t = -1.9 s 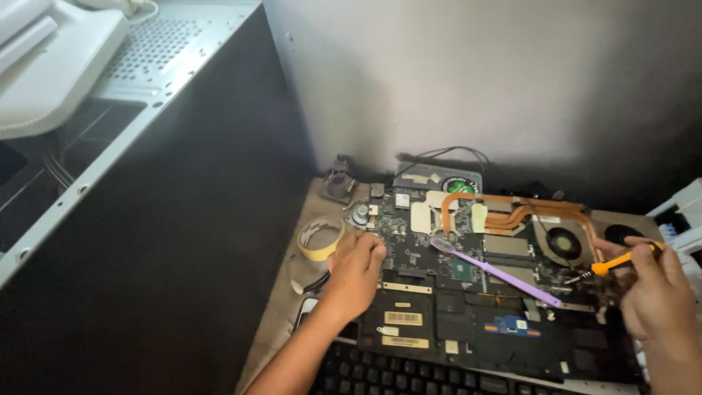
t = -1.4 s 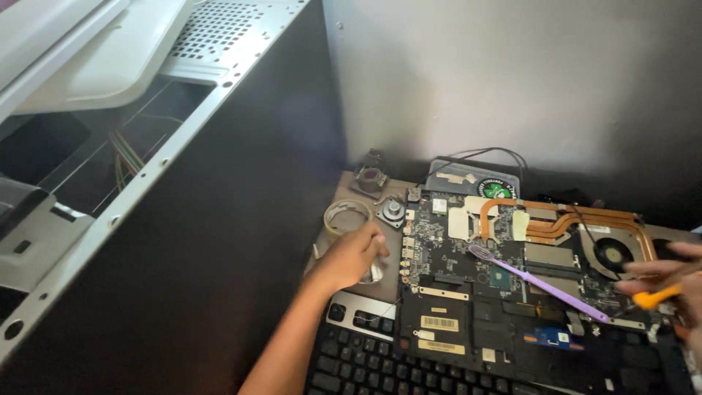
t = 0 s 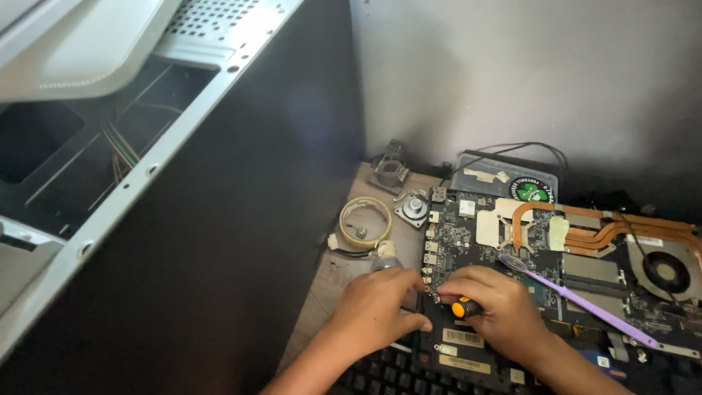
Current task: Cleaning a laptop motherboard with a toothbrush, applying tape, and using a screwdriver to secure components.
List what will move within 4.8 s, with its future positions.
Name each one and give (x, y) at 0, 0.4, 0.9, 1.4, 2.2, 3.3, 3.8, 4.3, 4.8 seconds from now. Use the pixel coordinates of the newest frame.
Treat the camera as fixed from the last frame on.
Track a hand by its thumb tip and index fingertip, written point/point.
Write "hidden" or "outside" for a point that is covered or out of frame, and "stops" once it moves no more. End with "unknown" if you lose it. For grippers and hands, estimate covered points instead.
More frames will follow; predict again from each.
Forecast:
orange and black screwdriver: (465, 308) (467, 310) (464, 310) (454, 309) (450, 304) (455, 309) (463, 320) (467, 317) (466, 314)
left hand: (428, 327)/(422, 289) (436, 325)/(417, 303) stops
right hand: (456, 300)/(440, 289) (452, 299)/(440, 286) (466, 297)/(440, 288) (464, 307)/(430, 294) (453, 305)/(425, 292) (464, 313)/(428, 298) (469, 322)/(432, 302) (463, 320)/(434, 301) (470, 319)/(429, 295)

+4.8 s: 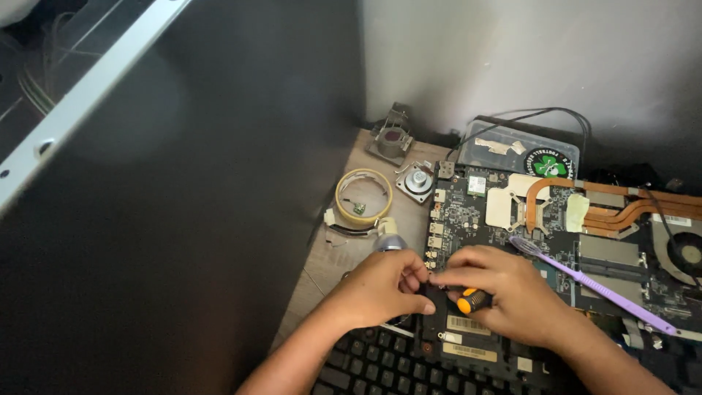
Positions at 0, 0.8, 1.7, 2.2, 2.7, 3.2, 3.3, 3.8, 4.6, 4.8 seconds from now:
orange and black screwdriver: (473, 301) (469, 304) (471, 310) (531, 279) (486, 282) (450, 278) (448, 273) (449, 275) (449, 292) (447, 299)
black laptop speaker module: (432, 320) (432, 320) (432, 320) (432, 320) (432, 320) (435, 305) (434, 302) (433, 302) (409, 266) (407, 264)
left hand: (432, 311)/(425, 288) (431, 313)/(427, 286) (431, 311)/(421, 281) (443, 320)/(416, 302) (452, 310)/(413, 277) (441, 306)/(418, 237) (439, 304)/(418, 245) (436, 309)/(420, 245) (416, 259)/(416, 229) (415, 257)/(414, 229)
right hand: (476, 305)/(434, 281) (465, 307)/(437, 286) (445, 305)/(438, 295) (510, 277)/(484, 251) (464, 296)/(453, 250) (443, 284)/(439, 287) (441, 284)/(435, 286) (445, 281)/(433, 281) (460, 295)/(419, 284) (457, 301)/(423, 289)

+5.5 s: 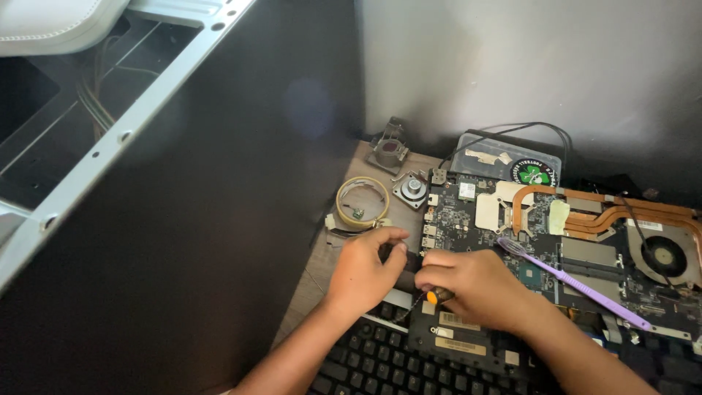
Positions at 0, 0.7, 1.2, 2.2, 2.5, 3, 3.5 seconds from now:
orange and black screwdriver: (440, 295) (453, 269) (448, 286) (446, 271) (452, 267) (457, 261) (456, 268)
black laptop speaker module: (401, 261) (425, 271) (426, 269) (417, 264) (420, 268) (422, 272) (422, 279)
left hand: (401, 247)/(408, 234) (423, 284)/(424, 264) (427, 281)/(423, 264) (425, 279)/(427, 260) (428, 278)/(429, 262) (428, 281)/(428, 268) (425, 287)/(430, 267)
right hand: (451, 290)/(424, 288) (434, 270)/(426, 261) (434, 269)/(428, 260) (439, 270)/(434, 258) (444, 263)/(439, 258) (437, 268)/(438, 262) (435, 277)/(440, 267)

